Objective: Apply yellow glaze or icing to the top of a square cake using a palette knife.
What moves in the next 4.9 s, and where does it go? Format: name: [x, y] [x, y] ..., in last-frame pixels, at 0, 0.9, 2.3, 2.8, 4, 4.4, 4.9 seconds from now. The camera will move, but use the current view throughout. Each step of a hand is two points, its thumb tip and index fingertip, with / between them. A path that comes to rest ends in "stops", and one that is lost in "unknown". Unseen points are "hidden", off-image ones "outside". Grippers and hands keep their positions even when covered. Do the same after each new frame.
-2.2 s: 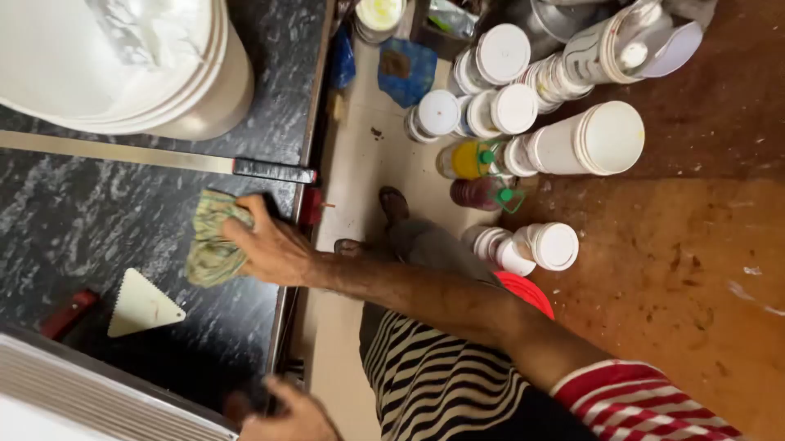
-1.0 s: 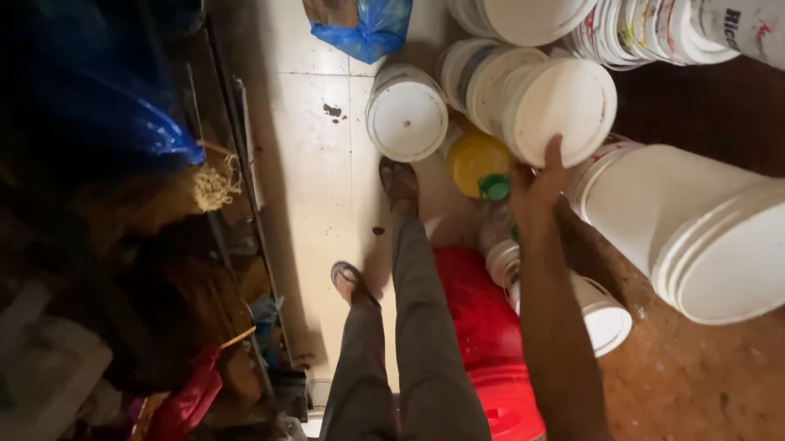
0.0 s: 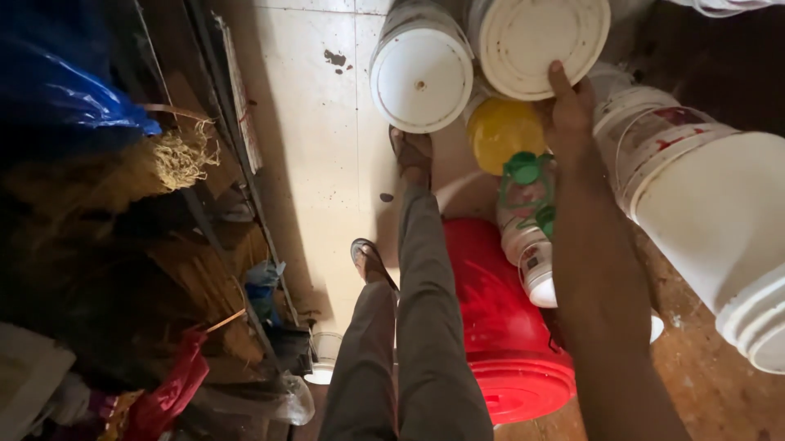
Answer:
glaze tub with blue label: [530, 44] outside outside outside outside outside outside
white glaze tub lid: [543, 39] outside hidden outside hidden hidden hidden
small white lidded tub: [554, 122] [545, 217] stops
left hand: [206, 421]/[199, 383] outside outside outside outside outside outside
right hand: [563, 64]/[558, 56] outside outside outside outside outside unknown

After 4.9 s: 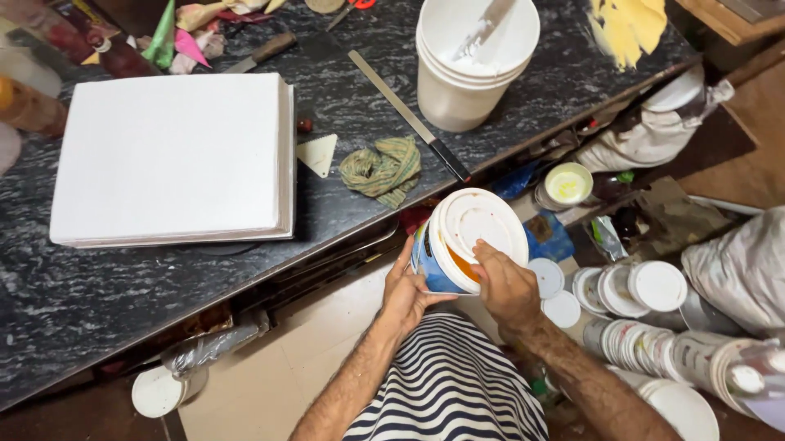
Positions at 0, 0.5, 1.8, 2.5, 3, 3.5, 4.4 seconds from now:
glaze tub with blue label: [454, 247] [437, 211] [404, 168] [414, 178] [425, 154] [422, 152] [432, 154]
white glaze tub lid: [483, 234] [539, 173] [562, 89] stops
long black-handled palette knife: [410, 116] [410, 116] [410, 116] [472, 120] [513, 146] [503, 180] [476, 176]
left hand: [427, 283]/[412, 237] [403, 260]/[386, 211] [381, 212]/[371, 207] [410, 225]/[393, 220] [430, 199]/[406, 195] [432, 194]/[409, 191] [423, 193]/[402, 185]
right hand: [474, 262]/[478, 250] [606, 171]/[581, 169] [490, 158]/[479, 150] [506, 164]/[497, 153] [594, 191]/[566, 164] [524, 189]/[499, 176] [522, 189]/[482, 176]

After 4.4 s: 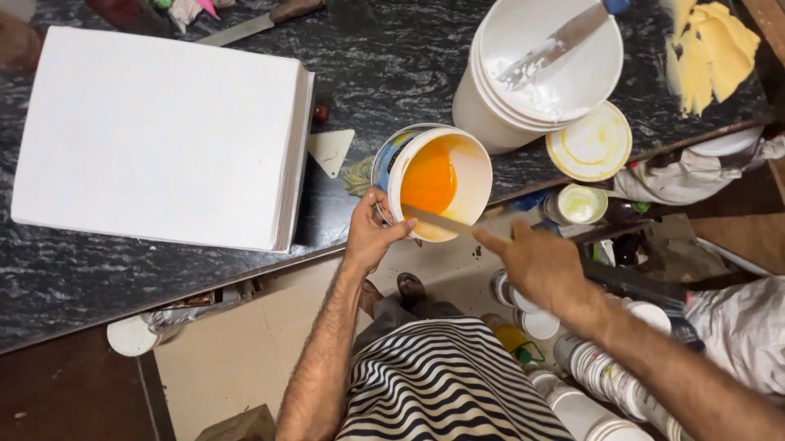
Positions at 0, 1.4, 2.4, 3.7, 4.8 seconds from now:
glaze tub with blue label: [432, 181] [440, 164] [408, 113] outside outside
long black-handled palette knife: [472, 233] [526, 202] [504, 187] [117, 88] [200, 122]
left hand: [412, 222]/[392, 209] [438, 217]/[415, 209] [412, 190]/[382, 176] [29, 239]/outside [57, 218]/[2, 225]
right hand: [519, 248]/[480, 222] [567, 242]/[528, 206] [586, 219]/[526, 168] [209, 114]/[148, 87] [259, 141]/[219, 118]

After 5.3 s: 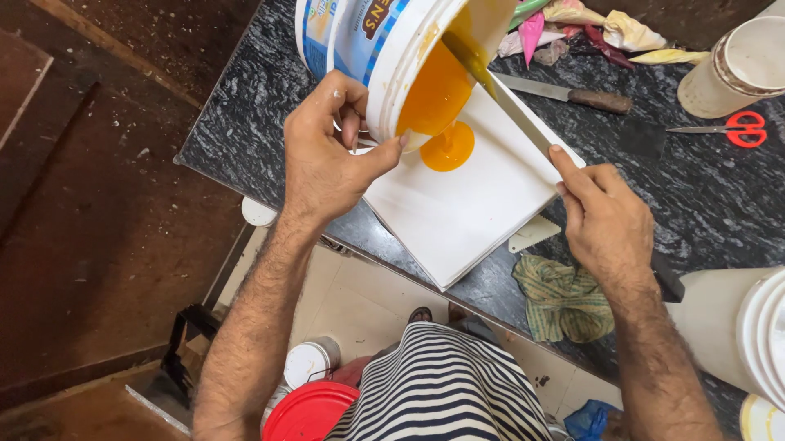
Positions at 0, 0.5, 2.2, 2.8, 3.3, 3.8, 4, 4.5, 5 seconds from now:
glaze tub with blue label: [399, 59] [331, 41] [212, 136] stops
long black-handled palette knife: [546, 145] [500, 188] [530, 229] [514, 232] [499, 234] [508, 266] [507, 223] [470, 233] [473, 227]
white frosted rectangular cake: [454, 169] [454, 169] [454, 169] [454, 169] [454, 169] [454, 169] [440, 144] [443, 140] [433, 152]
left hand: [399, 136]/[369, 118] [341, 94]/[298, 97] [247, 158]/[273, 154] [203, 201]/[239, 192] [248, 226]/[214, 190] [361, 235]/[346, 190] [381, 234]/[368, 192] [394, 276]/[408, 236] [330, 256]/[340, 214]
right hand: [560, 188]/[553, 150] [525, 233]/[512, 195] [512, 290]/[538, 261] unknown

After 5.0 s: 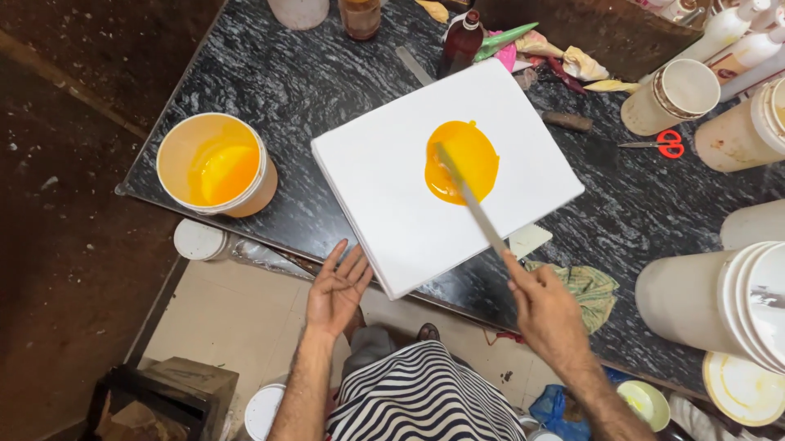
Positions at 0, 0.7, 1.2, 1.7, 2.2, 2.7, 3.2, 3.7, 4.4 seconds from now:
long black-handled palette knife: [494, 240] [490, 260] [504, 269] [530, 252] [547, 225] [481, 248] [511, 236] [544, 246] [518, 246]
white frosted rectangular cake: [448, 175] [443, 177] [451, 183] [463, 186] [457, 184] [457, 184] [454, 177] [454, 170] [450, 163]
left hand: [346, 284]/[347, 240] [363, 306]/[361, 259] [377, 321]/[382, 272] [318, 267]/[350, 251] [358, 272]/[379, 251] [387, 314]/[388, 257] [406, 314]/[398, 262] [372, 296]/[382, 261] [438, 320]/[430, 268]
right hand: [513, 288]/[507, 255] [513, 311]/[500, 277] [523, 318]/[513, 286] [544, 304]/[538, 276] [561, 279]/[543, 236] [516, 298]/[493, 263] [541, 277]/[525, 250] [563, 295]/[555, 261] [548, 296]/[536, 261]

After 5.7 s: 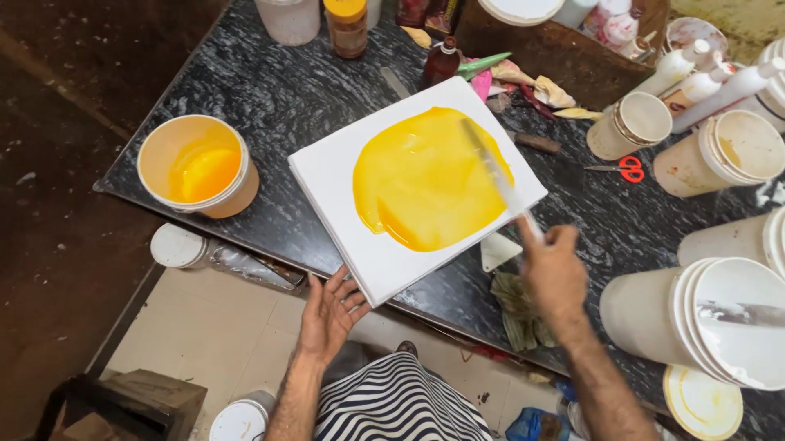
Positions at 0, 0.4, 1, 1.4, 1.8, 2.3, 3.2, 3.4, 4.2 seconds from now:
long black-handled palette knife: [520, 211] [426, 241] [500, 230] [458, 277] [518, 267] [471, 282] [541, 251] [522, 250] [557, 255]
left hand: [310, 277]/[352, 264] [314, 280]/[357, 265] [353, 307]/[362, 267] [411, 328]/[404, 281] [301, 284]/[352, 271] [361, 291]/[394, 282] [375, 303]/[393, 283] [382, 304]/[399, 281] [275, 280]/[332, 256]
right hand: [532, 260]/[520, 219] [470, 281]/[445, 249] [520, 275]/[512, 244] [495, 332]/[471, 296] [535, 320]/[530, 287] [496, 334]/[474, 300] [555, 307]/[546, 269] [543, 294]/[534, 263] [571, 309]/[567, 275]

